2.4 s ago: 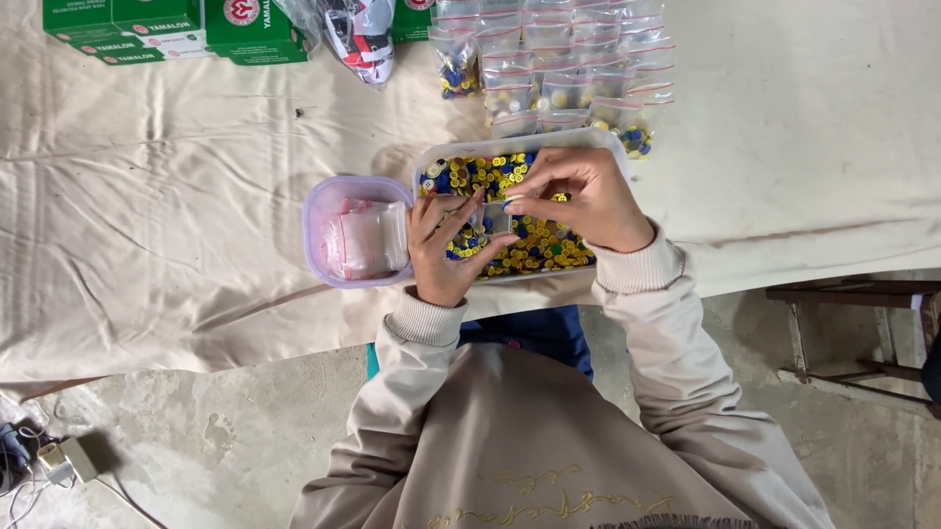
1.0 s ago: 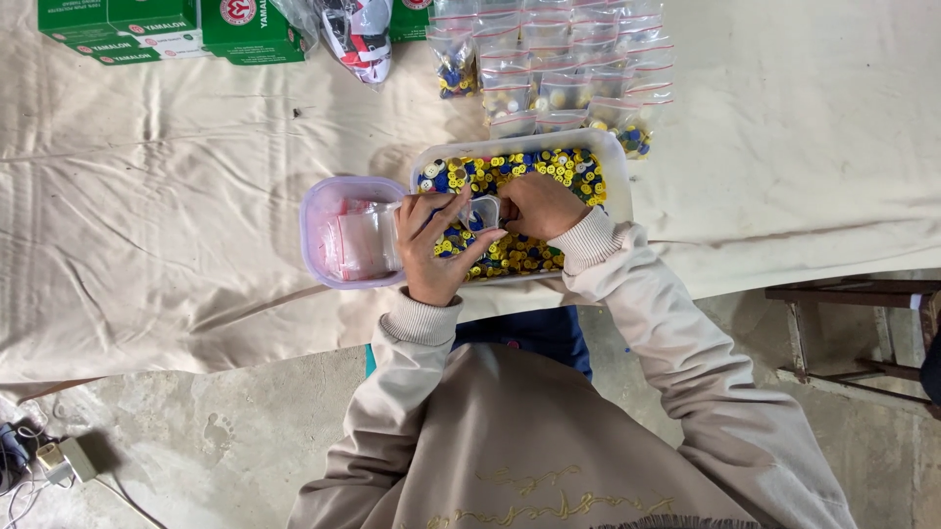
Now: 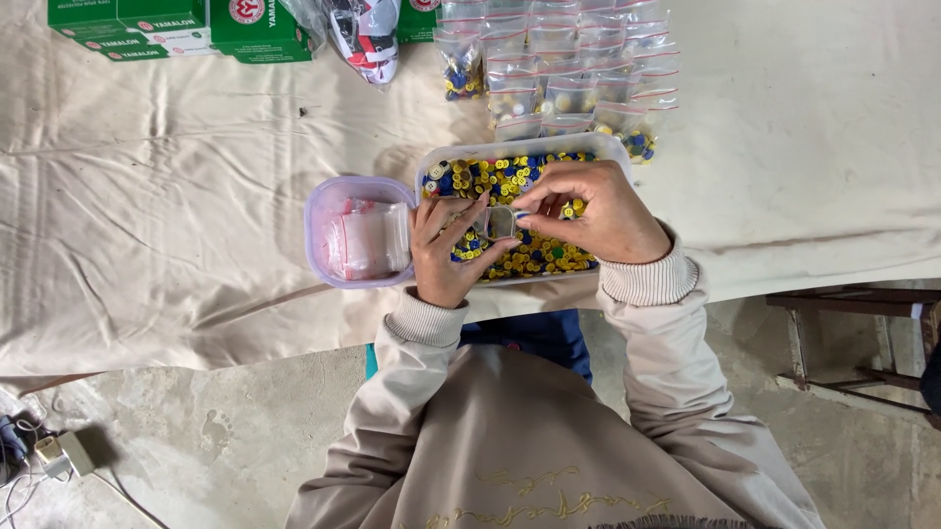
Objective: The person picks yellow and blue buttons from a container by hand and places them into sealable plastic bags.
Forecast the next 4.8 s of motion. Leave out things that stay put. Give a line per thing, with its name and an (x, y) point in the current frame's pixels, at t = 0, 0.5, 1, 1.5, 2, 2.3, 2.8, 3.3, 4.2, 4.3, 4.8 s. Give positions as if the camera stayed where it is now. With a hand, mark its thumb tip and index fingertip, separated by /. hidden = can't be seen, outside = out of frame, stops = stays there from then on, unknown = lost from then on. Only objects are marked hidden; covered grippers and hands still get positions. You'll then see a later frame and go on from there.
blue button: (520, 215) (499, 213) hidden hidden hidden hidden hidden hidden hidden hidden hidden
white button: hidden hidden hidden hidden hidden hidden (512, 207) (503, 213) (488, 223) (492, 223) hidden
left hand: (510, 235)/(486, 196) (510, 235)/(485, 197) (509, 234)/(484, 196) (505, 230)/(475, 192) (496, 227)/(459, 185) (505, 230)/(472, 190) (510, 232)/(484, 199) stops
right hand: (524, 219)/(520, 208) (504, 214)/(509, 205) (503, 216)/(513, 207) (516, 195)/(521, 179) (496, 236)/(505, 230) (506, 226)/(508, 222) (507, 214)/(509, 203) (507, 219)/(507, 187) (509, 262)/(521, 248) (514, 256)/(518, 245) (520, 209)/(524, 196)

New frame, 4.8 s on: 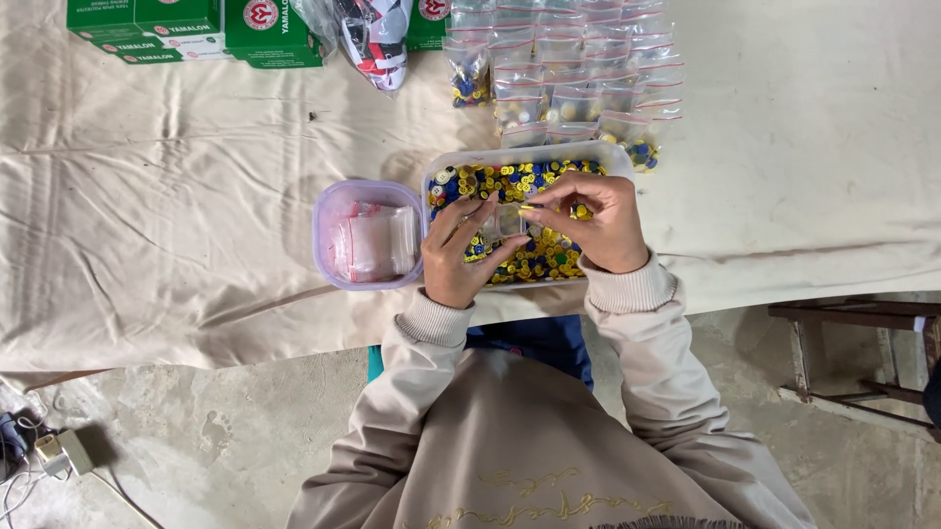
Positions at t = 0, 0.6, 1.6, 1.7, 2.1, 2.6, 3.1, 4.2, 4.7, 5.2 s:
right hand: (525, 213)/(529, 200) (528, 211)/(528, 189) (531, 257)/(530, 249) (533, 248)/(531, 241) (535, 232)/(533, 213) (524, 228)/(518, 211) (519, 220)/(520, 189) (528, 225)/(529, 217) (521, 220)/(520, 213) (513, 221)/(514, 208)

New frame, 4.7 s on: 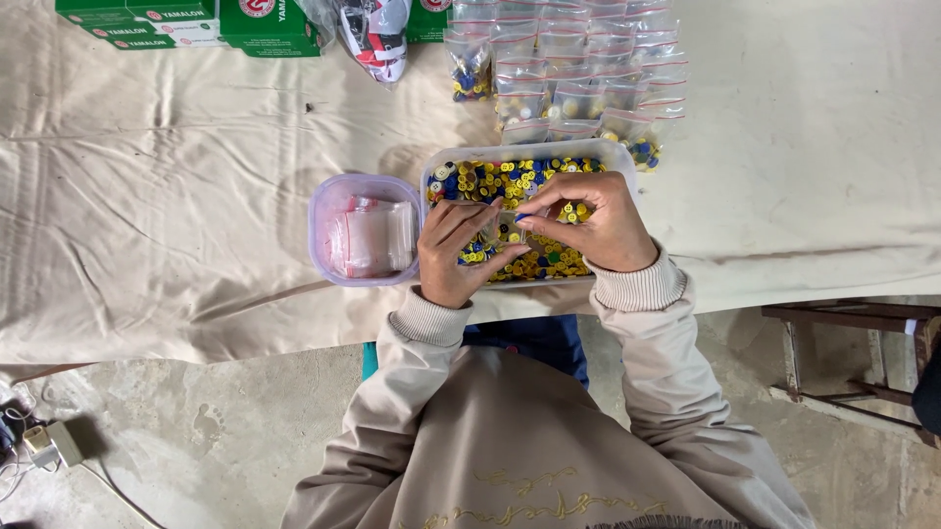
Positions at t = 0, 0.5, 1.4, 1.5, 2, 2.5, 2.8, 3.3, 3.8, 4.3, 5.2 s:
yellow button: hidden hidden hidden hidden (543, 219) (523, 221) (519, 217) hidden hidden hidden hidden
right hand: (522, 219)/(521, 211) (513, 219)/(515, 206) (513, 252)/(524, 249) (518, 251)/(528, 250) (545, 227)/(544, 214) (522, 228)/(521, 216) (522, 219)/(518, 208) (536, 209)/(525, 191) (517, 258)/(525, 245) (517, 262)/(529, 250) (533, 216)/(530, 207)

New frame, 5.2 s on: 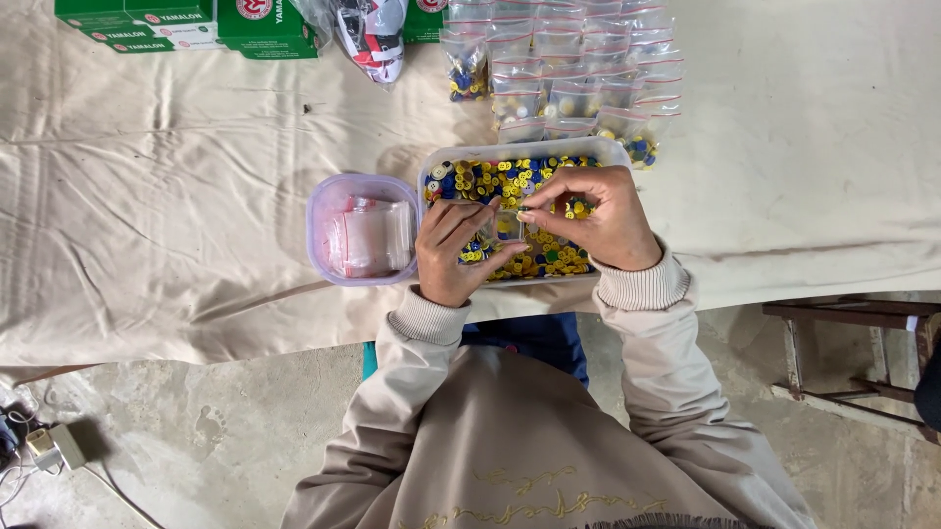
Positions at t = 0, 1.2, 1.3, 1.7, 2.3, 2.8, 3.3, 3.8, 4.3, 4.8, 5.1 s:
clear zip bag with buttons: (494, 232) (527, 224) (525, 224) (509, 220) (463, 77) (470, 82) stops
empty clear zip bag: hidden hidden hidden hidden hidden hidden hidden hidden (371, 228) (499, 202) (522, 212)
left hand: (522, 236)/(496, 204) (546, 259)/(542, 223) (549, 262)/(541, 213) (521, 217)/(532, 214) (465, 72)/(456, 64) (458, 101)/(454, 89) (456, 112)/(447, 94) (385, 171)/(382, 160) (352, 227)/(345, 221) (495, 219)/(456, 202) (525, 249)/(505, 234)
right hand: (529, 213)/(526, 204) (548, 197)/(543, 205) (547, 197)/(541, 203) (542, 207)/(532, 208) (592, 199)/(596, 200) (609, 197)/(613, 197) (606, 202)/(610, 200) (606, 201)/(610, 202) (606, 206)/(608, 209) (517, 256)/(519, 253) (536, 242)/(543, 255)

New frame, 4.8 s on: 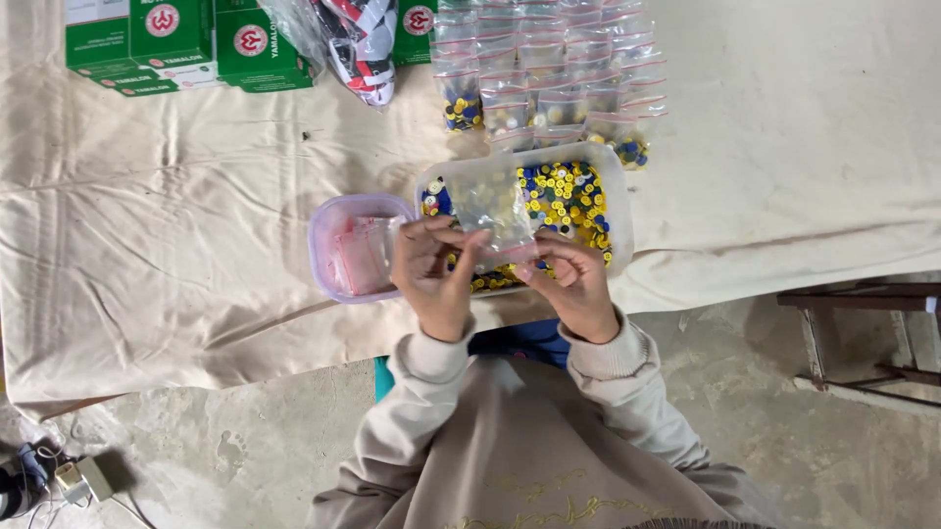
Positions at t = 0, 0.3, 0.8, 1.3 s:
empty clear zip bag: (491, 215) (514, 223) (525, 243) (495, 222)
left hand: (488, 232)/(449, 217) (520, 258)/(499, 246) (510, 270)/(512, 276) (504, 267)/(507, 267)
right hand: (512, 266)/(514, 263) (530, 251)/(537, 263) (530, 269)/(523, 270) (517, 251)/(511, 246)

